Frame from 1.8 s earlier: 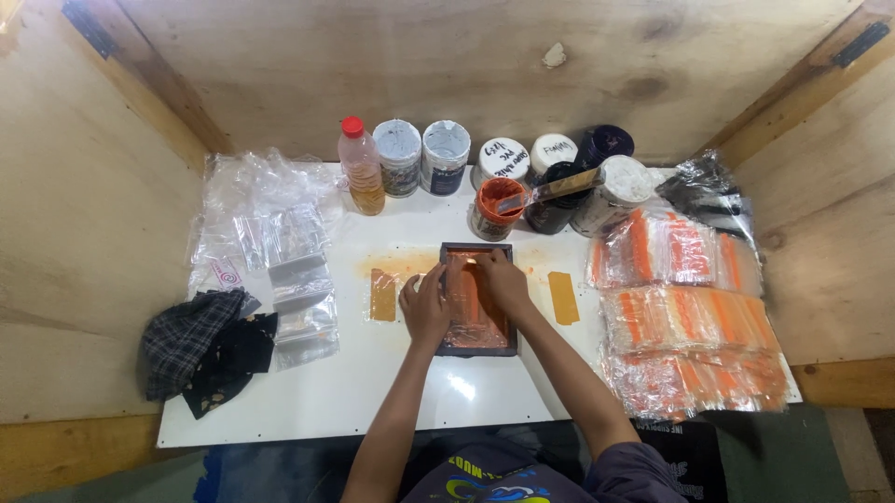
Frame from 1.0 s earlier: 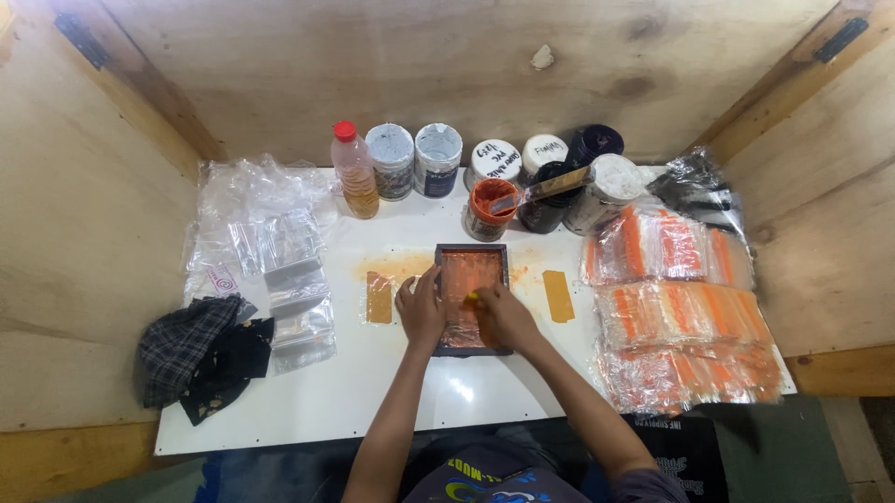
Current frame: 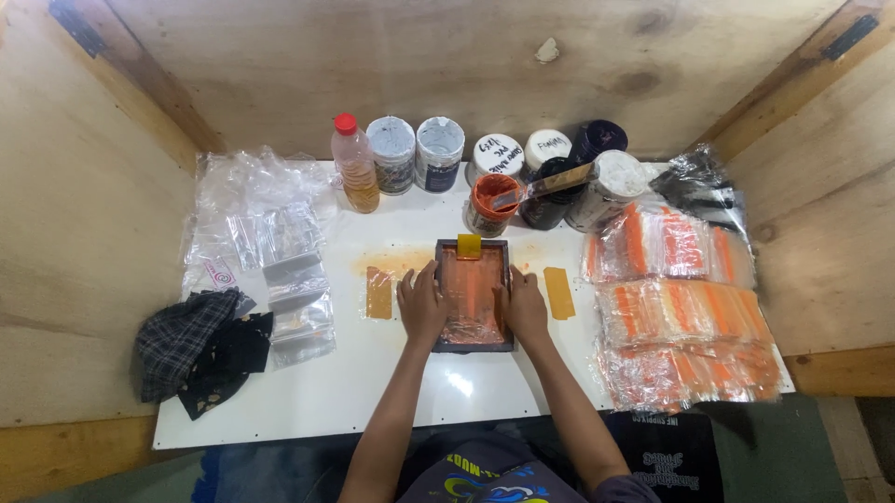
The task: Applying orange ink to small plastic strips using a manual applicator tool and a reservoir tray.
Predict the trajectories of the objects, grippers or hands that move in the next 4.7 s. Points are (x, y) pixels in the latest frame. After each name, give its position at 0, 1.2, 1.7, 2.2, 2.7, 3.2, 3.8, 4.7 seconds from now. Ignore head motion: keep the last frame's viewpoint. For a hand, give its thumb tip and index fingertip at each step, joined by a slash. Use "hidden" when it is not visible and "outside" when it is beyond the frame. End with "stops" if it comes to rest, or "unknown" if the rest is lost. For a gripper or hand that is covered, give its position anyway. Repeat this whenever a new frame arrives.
dark-framed printing screen with orange ink: (473, 296) (513, 296) (540, 300) (429, 303) stops
small yellow squeegee: (468, 246) (510, 240) (544, 246) (421, 250) (421, 250) (421, 250) (414, 286) (411, 256)
left hand: (433, 287)/(437, 265) (440, 277)/(434, 264) (429, 277)/(420, 261) (389, 280)/(383, 262) (393, 277)/(390, 259) stops
right hand: (499, 286)/(512, 268) (540, 294)/(547, 283) (573, 305)/(583, 289) (457, 303)/(468, 280) (452, 300)/(462, 280) (446, 281)/(455, 263) (426, 303)/(416, 285) (414, 264)/(416, 257)

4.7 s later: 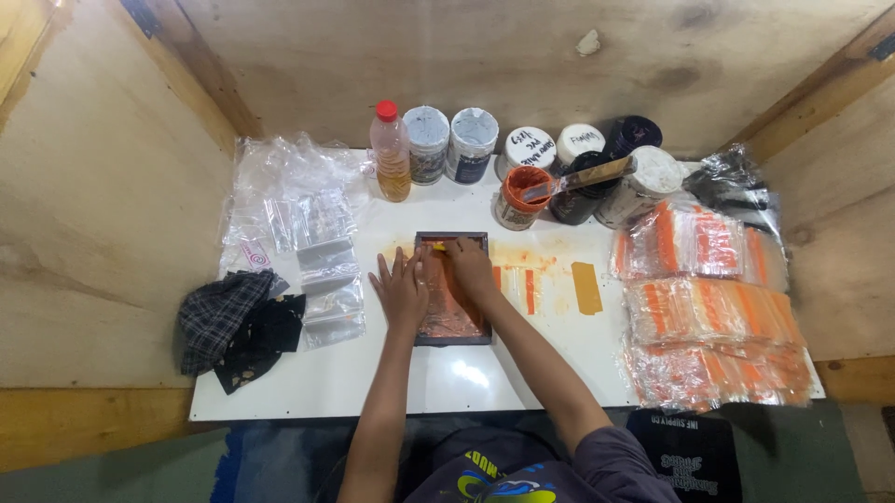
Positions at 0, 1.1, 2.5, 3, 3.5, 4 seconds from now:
small yellow squeegee: (441, 246) (457, 246) (443, 257) (451, 319) (434, 243) (437, 310)
right hand: (442, 255)/(443, 248) (462, 253)/(460, 243) (447, 267)/(445, 255) (453, 328)/(451, 319) (443, 248)/(440, 245) (442, 320)/(437, 309)

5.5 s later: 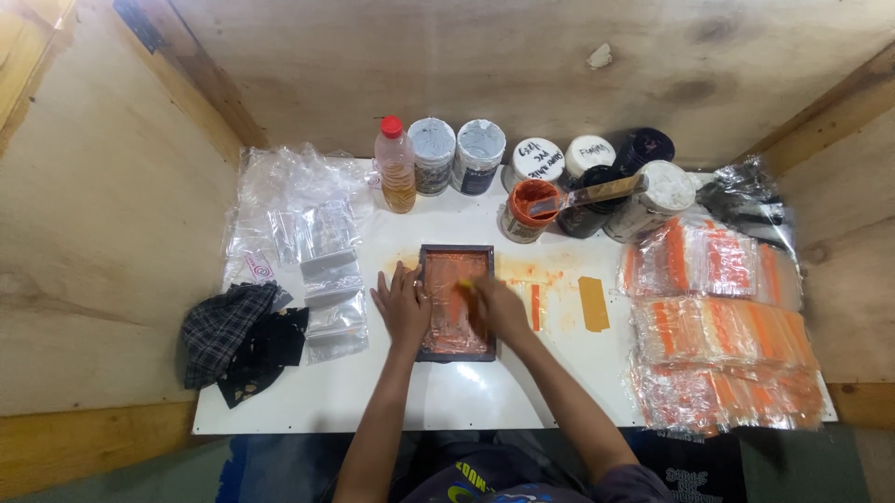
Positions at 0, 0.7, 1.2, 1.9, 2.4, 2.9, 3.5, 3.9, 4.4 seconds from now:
small yellow squeegee: (464, 288) (452, 315) (459, 260) (447, 323) (450, 259) (443, 284) (463, 290) (457, 267) (455, 329)
right hand: (476, 299)/(474, 292) (456, 329)/(456, 312) (464, 267)/(462, 257) (452, 335)/(448, 321) (456, 262)/(451, 259) (453, 297)/(443, 287) (468, 301)/(464, 292) (460, 277)/(461, 266) (462, 338)/(456, 325)

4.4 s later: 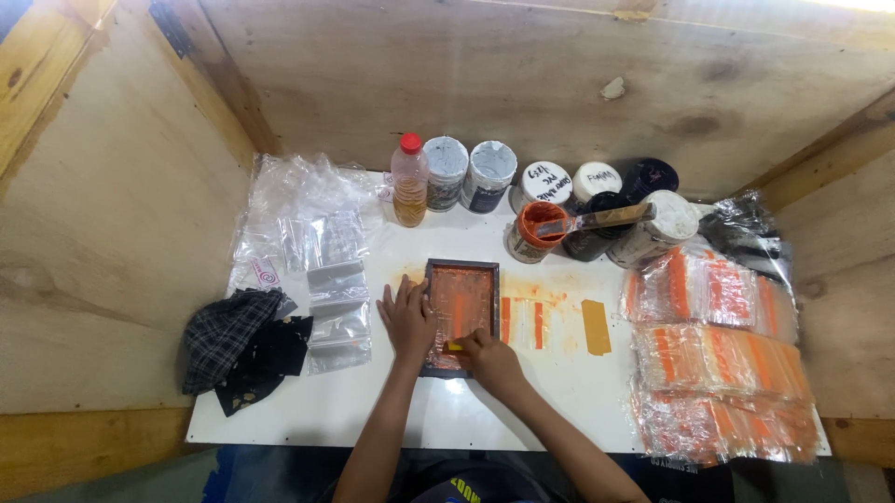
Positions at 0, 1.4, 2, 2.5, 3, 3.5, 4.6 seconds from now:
small yellow squeegee: (456, 347) (458, 360) (461, 296) (457, 348) (466, 283) (447, 328) (473, 316)
right hand: (462, 356)/(457, 343) (465, 365)/(459, 356) (474, 305)/(464, 295) (461, 357)/(459, 347) (471, 300)/(472, 284) (455, 346)/(447, 328) (478, 324)/(475, 314)

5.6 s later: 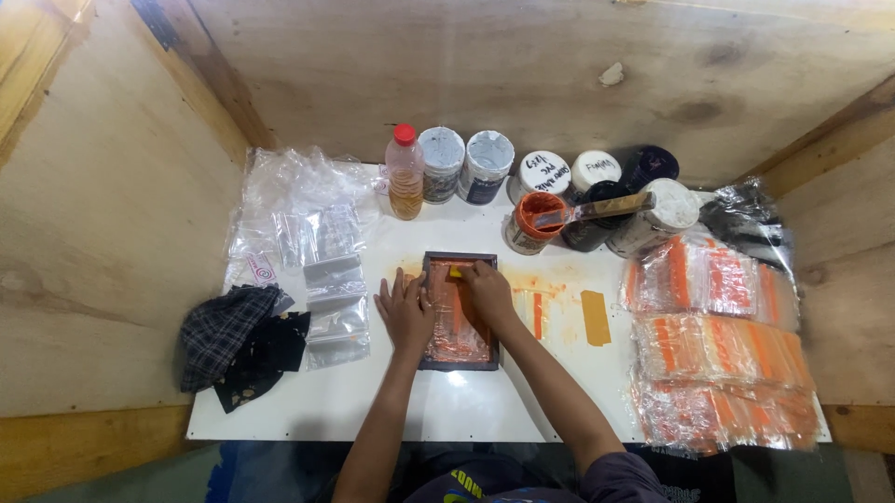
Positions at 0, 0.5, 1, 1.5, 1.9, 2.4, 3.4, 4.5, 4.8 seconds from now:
small yellow squeegee: (457, 271) (452, 344) (439, 267) (440, 309) (443, 338) (467, 349) (454, 302) (449, 292) (448, 336)
right hand: (460, 279)/(461, 271) (456, 352)/(454, 344) (441, 270)/(440, 265) (448, 316)/(442, 309) (452, 342)/(444, 334) (474, 344)/(464, 342) (461, 313)/(460, 302) (458, 304)/(453, 293) (453, 346)/(450, 335)

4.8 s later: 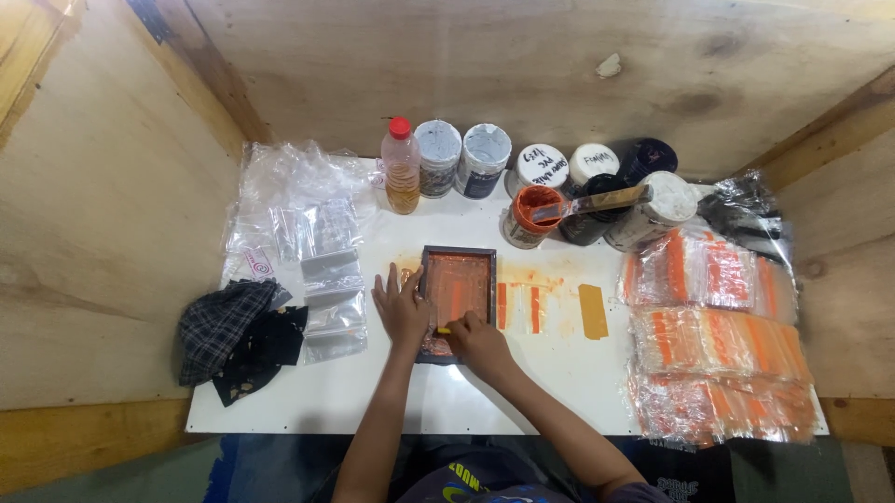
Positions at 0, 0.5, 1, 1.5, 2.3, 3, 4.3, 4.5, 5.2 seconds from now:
small yellow squeegee: (445, 330) (470, 266) (459, 315) (465, 279) (442, 323) (444, 267) (456, 291) (446, 323) (452, 274)
right hand: (450, 340)/(446, 329) (475, 275)/(475, 268) (461, 326)/(462, 315) (470, 292)/(466, 282) (447, 330)/(443, 320) (447, 274)/(446, 266) (453, 300)/(452, 289) (449, 330)/(447, 321) (452, 283)/(454, 270)

